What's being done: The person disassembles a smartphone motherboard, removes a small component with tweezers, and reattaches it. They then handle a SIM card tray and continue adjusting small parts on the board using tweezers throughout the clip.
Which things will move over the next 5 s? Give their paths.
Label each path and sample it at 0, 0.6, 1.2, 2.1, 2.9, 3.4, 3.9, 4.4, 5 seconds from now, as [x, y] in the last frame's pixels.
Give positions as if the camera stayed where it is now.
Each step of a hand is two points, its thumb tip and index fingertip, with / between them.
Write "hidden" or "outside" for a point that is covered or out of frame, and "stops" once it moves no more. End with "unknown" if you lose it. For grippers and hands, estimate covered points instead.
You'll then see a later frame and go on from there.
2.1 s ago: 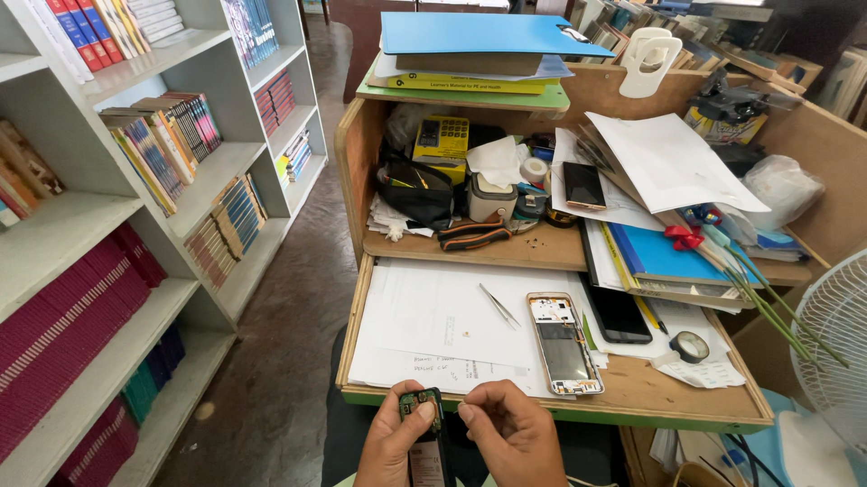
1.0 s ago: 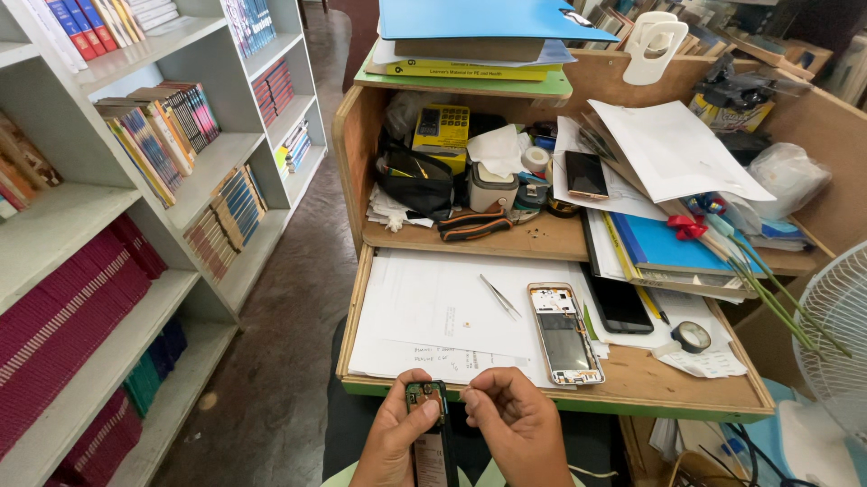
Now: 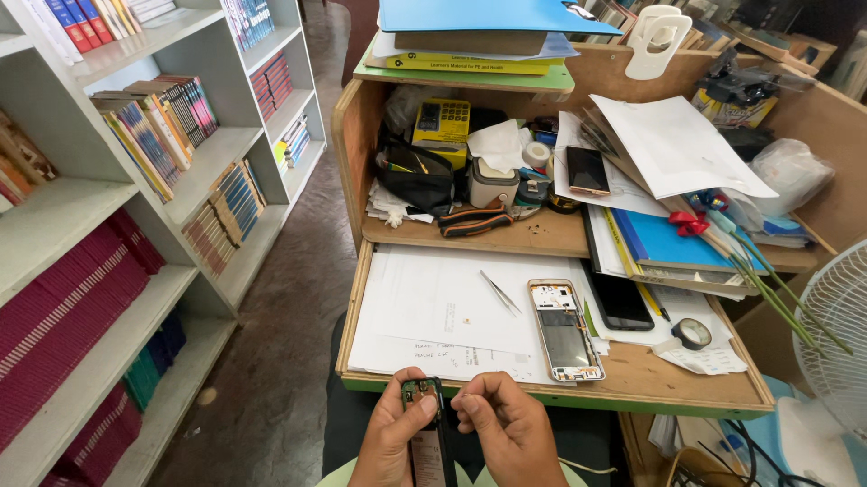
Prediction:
right hand: [468, 394]/[464, 400] [463, 402]/[467, 407] [460, 400]/[466, 401] [460, 407]/[462, 407] [454, 410]/[458, 408] [456, 413]/[457, 410] [455, 414]/[458, 413] [453, 414]/[456, 413] [460, 408]/[455, 397]

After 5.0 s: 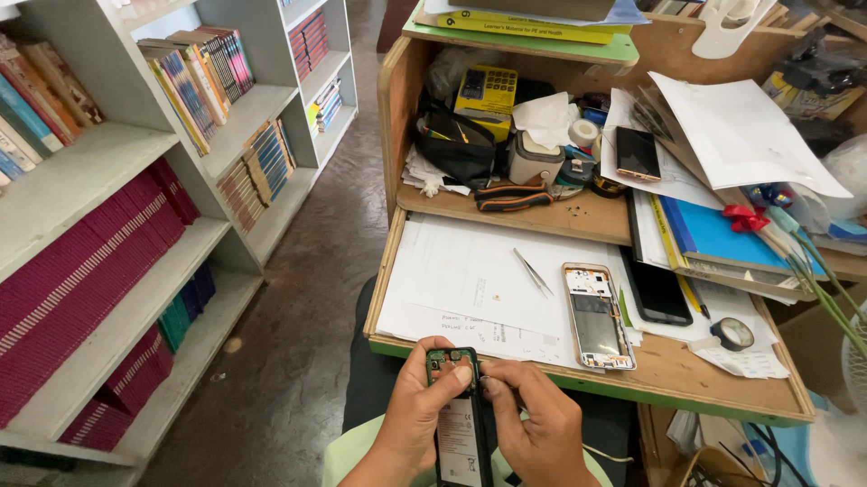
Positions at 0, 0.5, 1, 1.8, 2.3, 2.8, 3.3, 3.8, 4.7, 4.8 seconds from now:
right hand: [493, 381]/[488, 370] [496, 384]/[495, 396] [495, 384]/[493, 396] [498, 382]/[497, 396] [497, 382]/[498, 395] [497, 380]/[498, 392] [493, 383]/[486, 374] [493, 382]/[486, 372] [496, 381]/[492, 381] [499, 381]/[495, 388]

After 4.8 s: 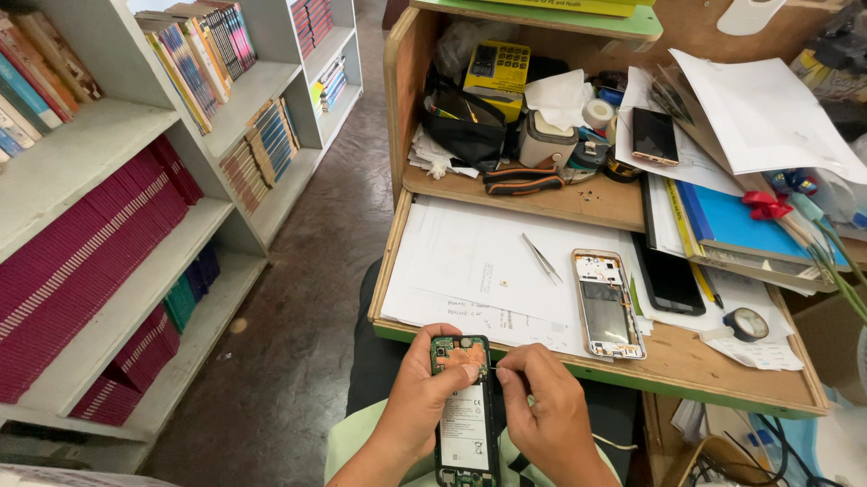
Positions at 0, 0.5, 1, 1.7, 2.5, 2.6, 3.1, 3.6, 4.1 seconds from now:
thin metal SIM ejector pin: [494, 367] [501, 363] [506, 335] [511, 307] [520, 288] stops
right hand: [506, 368]/[502, 375] [507, 366]/[503, 377] [504, 364]/[503, 375] [519, 320]/[508, 312] [490, 361]/[484, 342] [490, 361]/[484, 345] [494, 364]/[491, 352] [498, 369]/[497, 359] [491, 361]/[486, 348]

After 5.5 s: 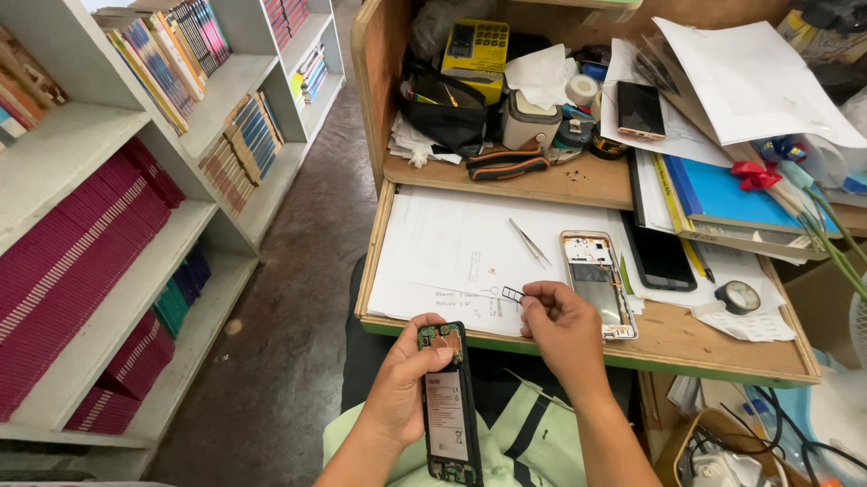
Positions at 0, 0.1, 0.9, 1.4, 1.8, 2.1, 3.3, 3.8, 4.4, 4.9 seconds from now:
green and copper phone motherboard: [440, 342] [439, 341] [449, 344] [461, 349] [463, 354] [456, 342] stops
metal tweezers: [530, 242] [530, 242] [530, 242] [530, 242] [520, 232] [533, 345] [519, 391] [521, 387] stops
left hand: [447, 354]/[440, 323] [448, 354]/[440, 323] [458, 346]/[445, 323] [467, 356]/[464, 328] [490, 379]/[464, 337] [475, 373]/[456, 325] [473, 364]/[457, 318] [469, 366]/[458, 327] [467, 363]/[455, 326] [457, 360]/[455, 333]
right hand: [526, 302]/[521, 295] [527, 299]/[521, 293] [485, 352]/[480, 337] [535, 268]/[529, 262] [537, 250]/[527, 225] [531, 349]/[528, 339] [505, 381]/[500, 370] stops

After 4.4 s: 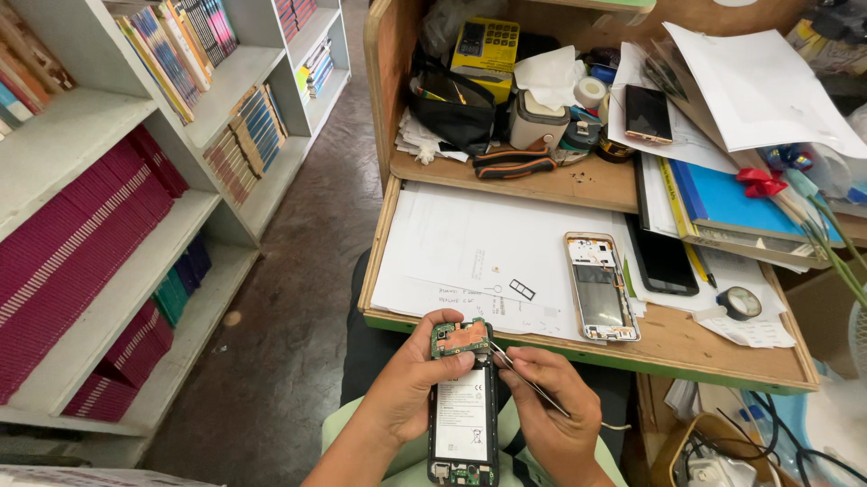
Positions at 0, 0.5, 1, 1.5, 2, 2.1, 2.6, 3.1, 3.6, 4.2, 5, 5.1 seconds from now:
green and copper phone motherboard: [461, 338] [459, 336] [461, 335] [462, 317] [469, 323] stops
metal tweezers: [530, 381] [530, 382] [551, 355] [533, 325] [547, 324] [548, 322] [548, 323] [547, 325] [549, 326] [551, 326] [511, 246] [507, 242]
left hand: [472, 359]/[460, 322] [462, 356]/[461, 329] [464, 348]/[466, 332] [456, 325]/[471, 305] [464, 329]/[483, 315] [464, 330]/[481, 315] [467, 332]/[482, 320] [467, 334]/[483, 325] [470, 335]/[485, 324] [471, 334]/[483, 330] [467, 332]/[476, 336] [464, 334]/[480, 334]
right hand: [506, 377]/[515, 367] [506, 379]/[512, 369] [541, 355]/[536, 345] [522, 328]/[505, 315] [534, 325]/[526, 313] [533, 324]/[529, 316] [527, 324]/[530, 319] [524, 326]/[528, 320] [526, 325]/[532, 320] [526, 325]/[530, 319] [514, 261]/[514, 260] [512, 256]/[512, 255]

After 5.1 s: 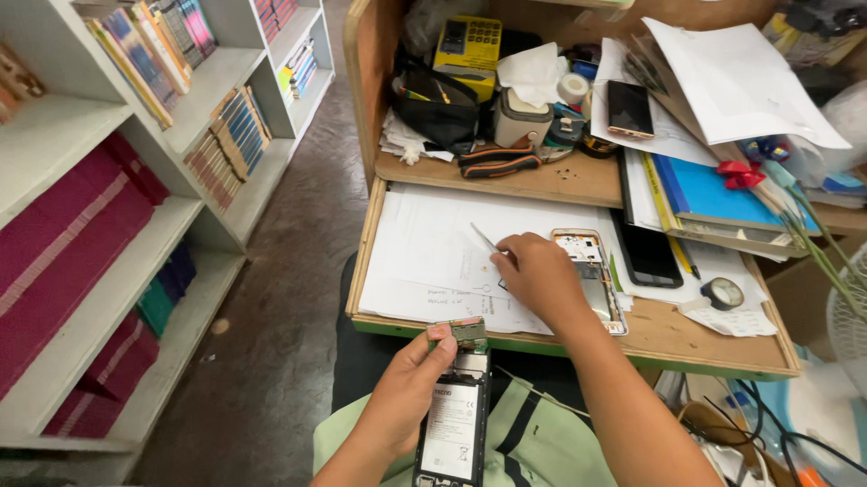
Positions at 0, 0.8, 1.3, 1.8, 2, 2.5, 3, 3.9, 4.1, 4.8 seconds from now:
small black SIM card tray: [505, 285] [509, 291] [508, 311] [507, 334] stops
left hand: [452, 339]/[468, 338] [453, 341]/[472, 333] [457, 339]/[476, 329] stops
right hand: [498, 258]/[499, 256] [519, 298]/[521, 293] [522, 320]/[527, 322] [527, 334]/[526, 326] [525, 335]/[522, 326] [525, 337]/[522, 328] [524, 334]/[521, 322] [522, 340]/[522, 326] [521, 343]/[520, 328] [521, 349]/[520, 328]

